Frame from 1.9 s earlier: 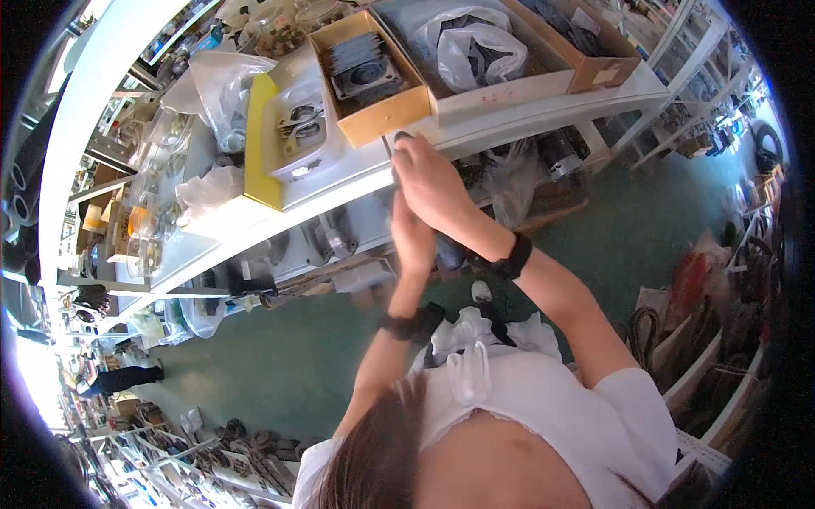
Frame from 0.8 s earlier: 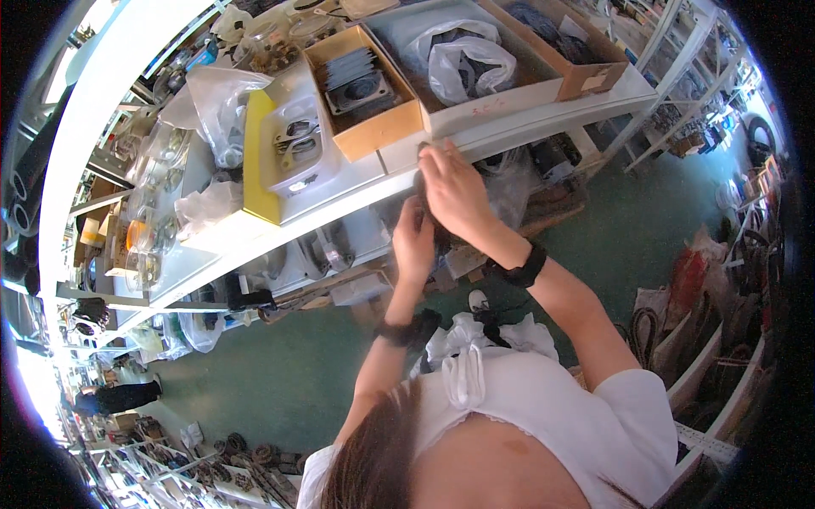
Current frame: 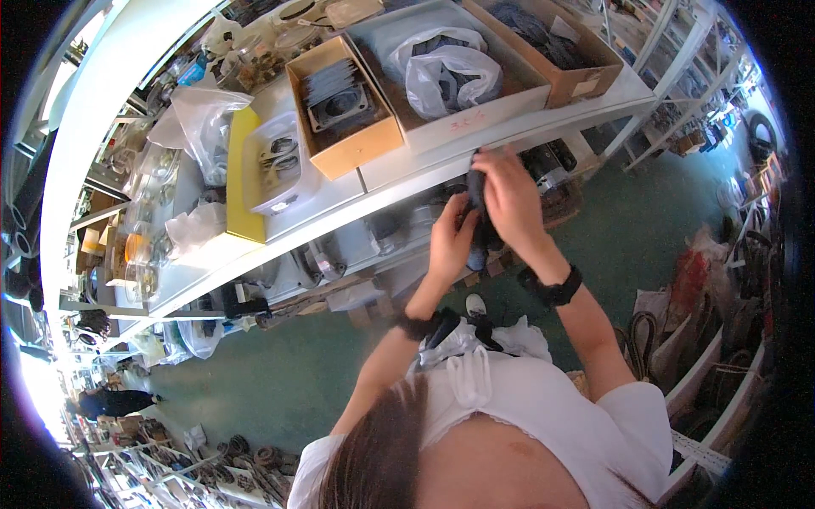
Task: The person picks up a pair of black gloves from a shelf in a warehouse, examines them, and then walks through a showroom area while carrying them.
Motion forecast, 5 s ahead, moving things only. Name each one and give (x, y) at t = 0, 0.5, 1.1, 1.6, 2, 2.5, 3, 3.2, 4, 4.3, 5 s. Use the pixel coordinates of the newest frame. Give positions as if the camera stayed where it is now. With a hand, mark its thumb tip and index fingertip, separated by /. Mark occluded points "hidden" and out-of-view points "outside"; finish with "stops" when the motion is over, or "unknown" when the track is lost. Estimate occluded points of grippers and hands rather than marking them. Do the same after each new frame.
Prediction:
dark gray cloth: (478, 195) (397, 259) (381, 277) (545, 247) (674, 240) (716, 247) (722, 253) (717, 239) (698, 163) (697, 149) (632, 94)
left hand: (473, 214)/(472, 199) (378, 274)/(370, 260) (373, 297)/(359, 283) (418, 283)/(413, 268) (501, 295)/(498, 286) (643, 275)/(650, 255) (672, 209)/(670, 200) (688, 181)/(685, 173) (670, 126)/(664, 121) (667, 121)/(663, 119) (622, 79)/(617, 78)
right hand: (491, 179)/(481, 168) (432, 260)/(410, 248) (409, 291)/(404, 247) (591, 218)/(590, 198) (692, 222)/(689, 207) (755, 223)/(752, 210) (759, 276)/(761, 263) (753, 275)/(754, 264) (734, 164)/(730, 157) (724, 154)/(721, 149) (645, 97)/(643, 97)

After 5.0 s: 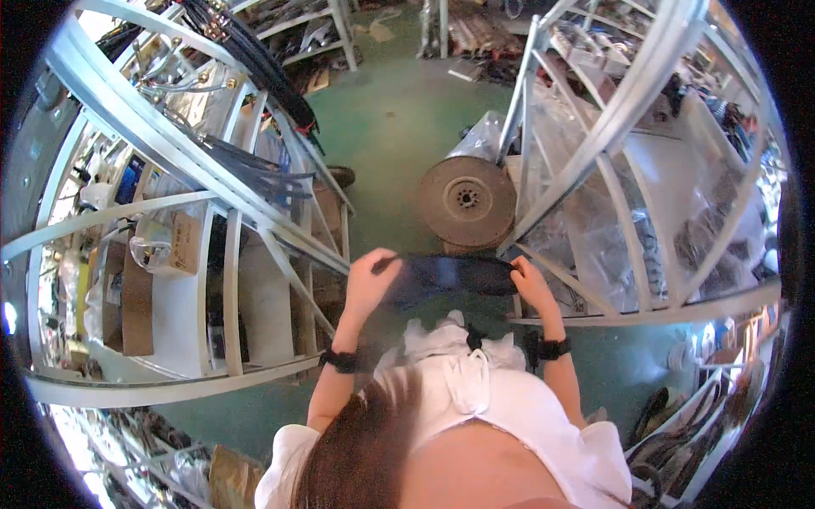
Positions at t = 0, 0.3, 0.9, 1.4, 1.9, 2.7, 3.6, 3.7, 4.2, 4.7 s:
dark gray cloth: (448, 276) (434, 252) (344, 174) (324, 179) (321, 204) (294, 206) (249, 337) (252, 339) (248, 340) (247, 246)
left hand: (397, 265)/(393, 260) (381, 240)/(377, 237) (346, 165)/(343, 160) (309, 180)/(304, 179) (309, 221)/(279, 229) (301, 211)/(282, 213) (277, 331)/(276, 330) (278, 330)/(276, 329) (279, 324)/(278, 328) (278, 248)/(276, 247)
right hand: (512, 270)/(514, 265) (480, 252)/(487, 240) (365, 180)/(356, 166) (340, 177)/(330, 176) (327, 190)/(322, 198) (283, 185)/(273, 186) (258, 334)/(240, 336) (257, 336)/(239, 338) (268, 338)/(257, 340) (268, 251)/(252, 250)

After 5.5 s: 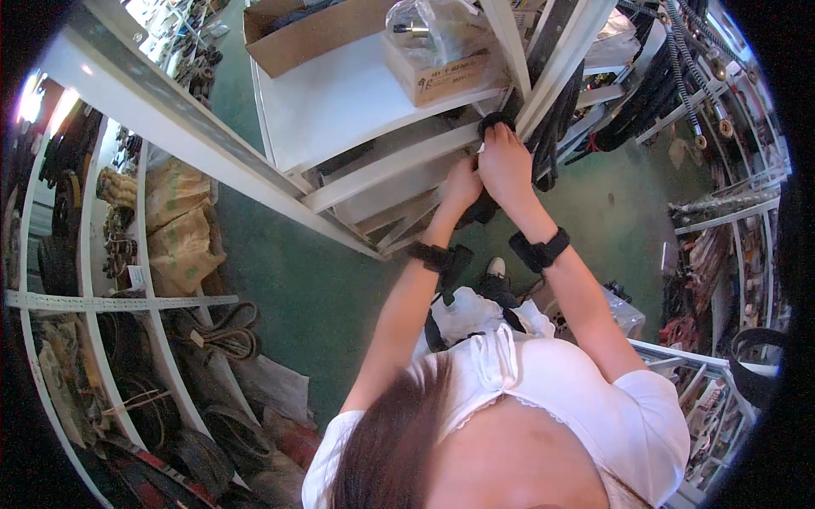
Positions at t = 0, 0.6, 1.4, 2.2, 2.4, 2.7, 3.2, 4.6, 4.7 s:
dark gray cloth: (492, 131) (403, 164) (423, 153) (336, 194) (334, 196) (384, 204) (467, 168) (420, 127) (402, 132)
left hand: (486, 167)/(480, 160) (405, 212)/(407, 204) (424, 191)/(422, 184) (371, 229)/(369, 220) (358, 229)/(361, 222) (378, 203)/(375, 191) (460, 174)/(456, 171) (424, 192)/(425, 184) (416, 198)/(417, 191)
right hand: (489, 150)/(492, 131) (402, 198)/(406, 186) (428, 182)/(426, 169) (348, 232)/(339, 210) (351, 232)/(338, 209) (362, 176)/(350, 157) (466, 139)/(460, 125) (426, 150)/(427, 134) (411, 154)/(411, 139)

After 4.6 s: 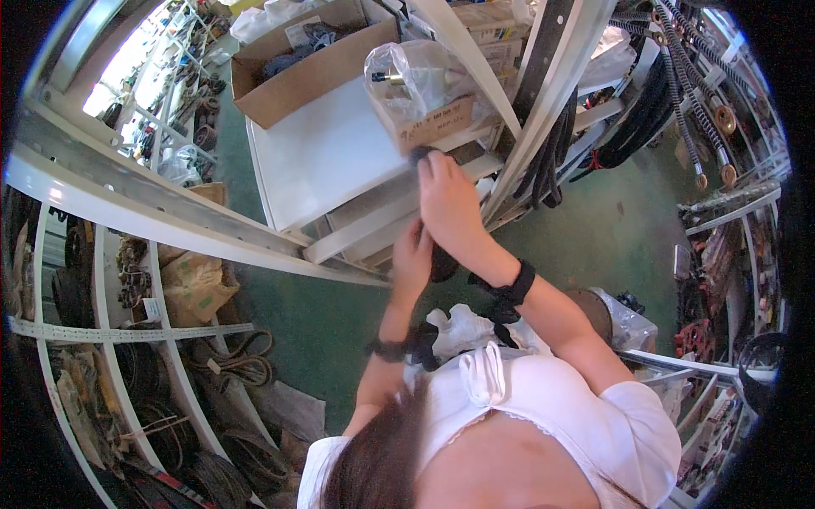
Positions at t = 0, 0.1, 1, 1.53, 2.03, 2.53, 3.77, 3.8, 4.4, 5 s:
dark gray cloth: (422, 162) (403, 168) (397, 173) (387, 239) (489, 166) (361, 221) (476, 262) (472, 265) (454, 304) (428, 300)
left hand: (428, 226)/(430, 217) (421, 233)/(423, 225) (405, 235)/(407, 227) (388, 264)/(389, 254) (482, 210)/(482, 205) (384, 267)/(386, 259) (450, 288)/(438, 273) (450, 292)/(437, 275) (439, 313)/(428, 307) (429, 337)/(402, 325)
right hand: (428, 185)/(428, 169) (413, 191)/(413, 175) (403, 196)/(400, 172) (398, 258)/(393, 229) (482, 184)/(491, 166) (371, 253)/(364, 232) (507, 244)/(484, 230) (500, 250)/(481, 236) (465, 306)/(463, 290) (450, 283)/(446, 280)

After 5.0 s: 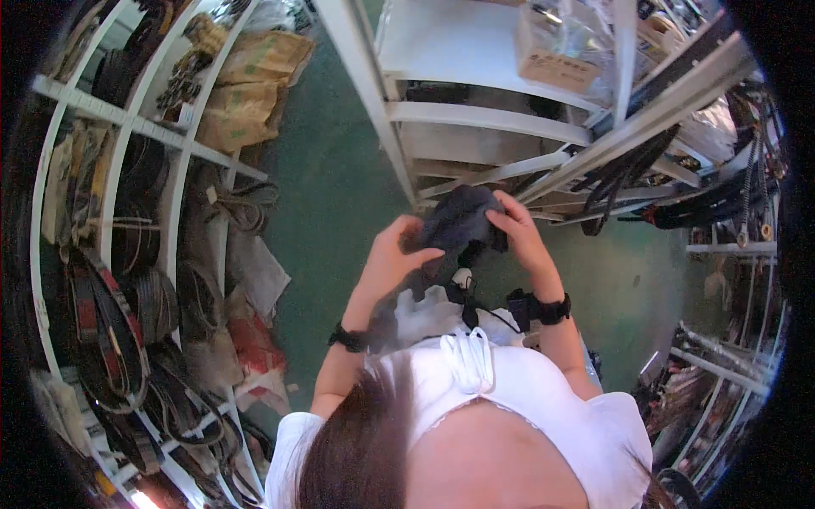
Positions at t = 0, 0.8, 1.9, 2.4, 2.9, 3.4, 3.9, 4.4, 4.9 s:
dark gray cloth: (458, 219) (325, 155) (386, 35) (361, 11) (330, 108) (266, 288) (287, 346) (504, 396) (596, 372)
left hand: (438, 253)/(421, 229) (276, 167)/(274, 153) (299, 72)/(299, 75) (307, 46)/(309, 44) (342, 67)/(354, 70) (332, 183)/(336, 179) (397, 335)/(400, 321) (535, 263)/(524, 260) (648, 270)/(638, 282)
right hand: (486, 215)/(483, 212) (350, 122)/(357, 124) (394, 26)/(408, 28) (373, 13)/(382, 19) (326, 109)/(335, 117) (258, 298)/(261, 307) (287, 372)/(288, 378) (489, 418)/(491, 423) (622, 377)/(620, 381)

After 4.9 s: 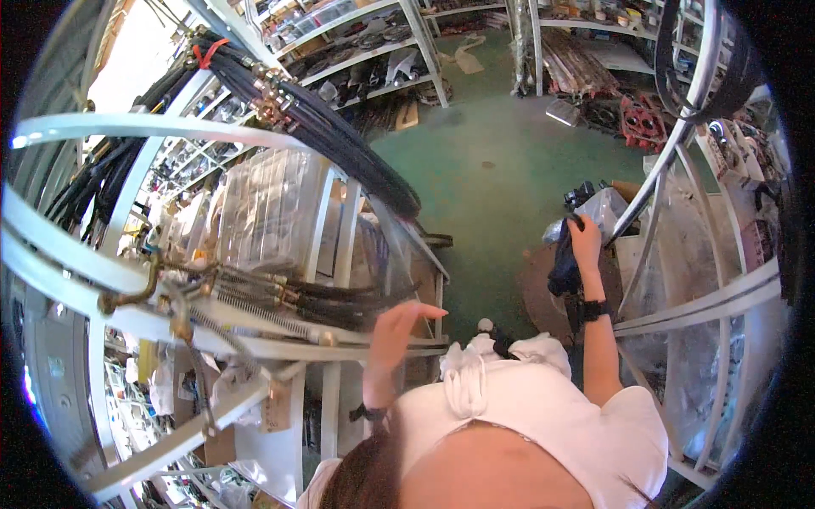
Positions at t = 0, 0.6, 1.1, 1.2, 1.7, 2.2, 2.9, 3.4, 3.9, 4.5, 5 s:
dark gray cloth: (565, 261) (553, 216) (547, 189) (549, 183) (542, 157) (431, 112) (339, 112) (321, 123) (284, 145) (240, 166) (222, 178)
left hand: (413, 308)/(431, 310) (398, 261)/(404, 258) (439, 135)/(443, 139) (442, 131)/(445, 136) (405, 124)/(406, 126) (351, 126)/(355, 132) (304, 138)/(301, 142) (239, 146)/(242, 146) (266, 230)/(270, 234) (208, 223)/(212, 224) (209, 247)/(209, 249)
right hand: (568, 222)/(574, 217) (552, 183)/(561, 186) (561, 183)/(569, 188) (559, 174)/(566, 179) (539, 140)/(544, 147) (433, 98)/(440, 102) (342, 108)/(347, 108) (318, 122)/(323, 122) (280, 142)/(284, 142) (242, 153)/(244, 153) (235, 175)/(237, 175)

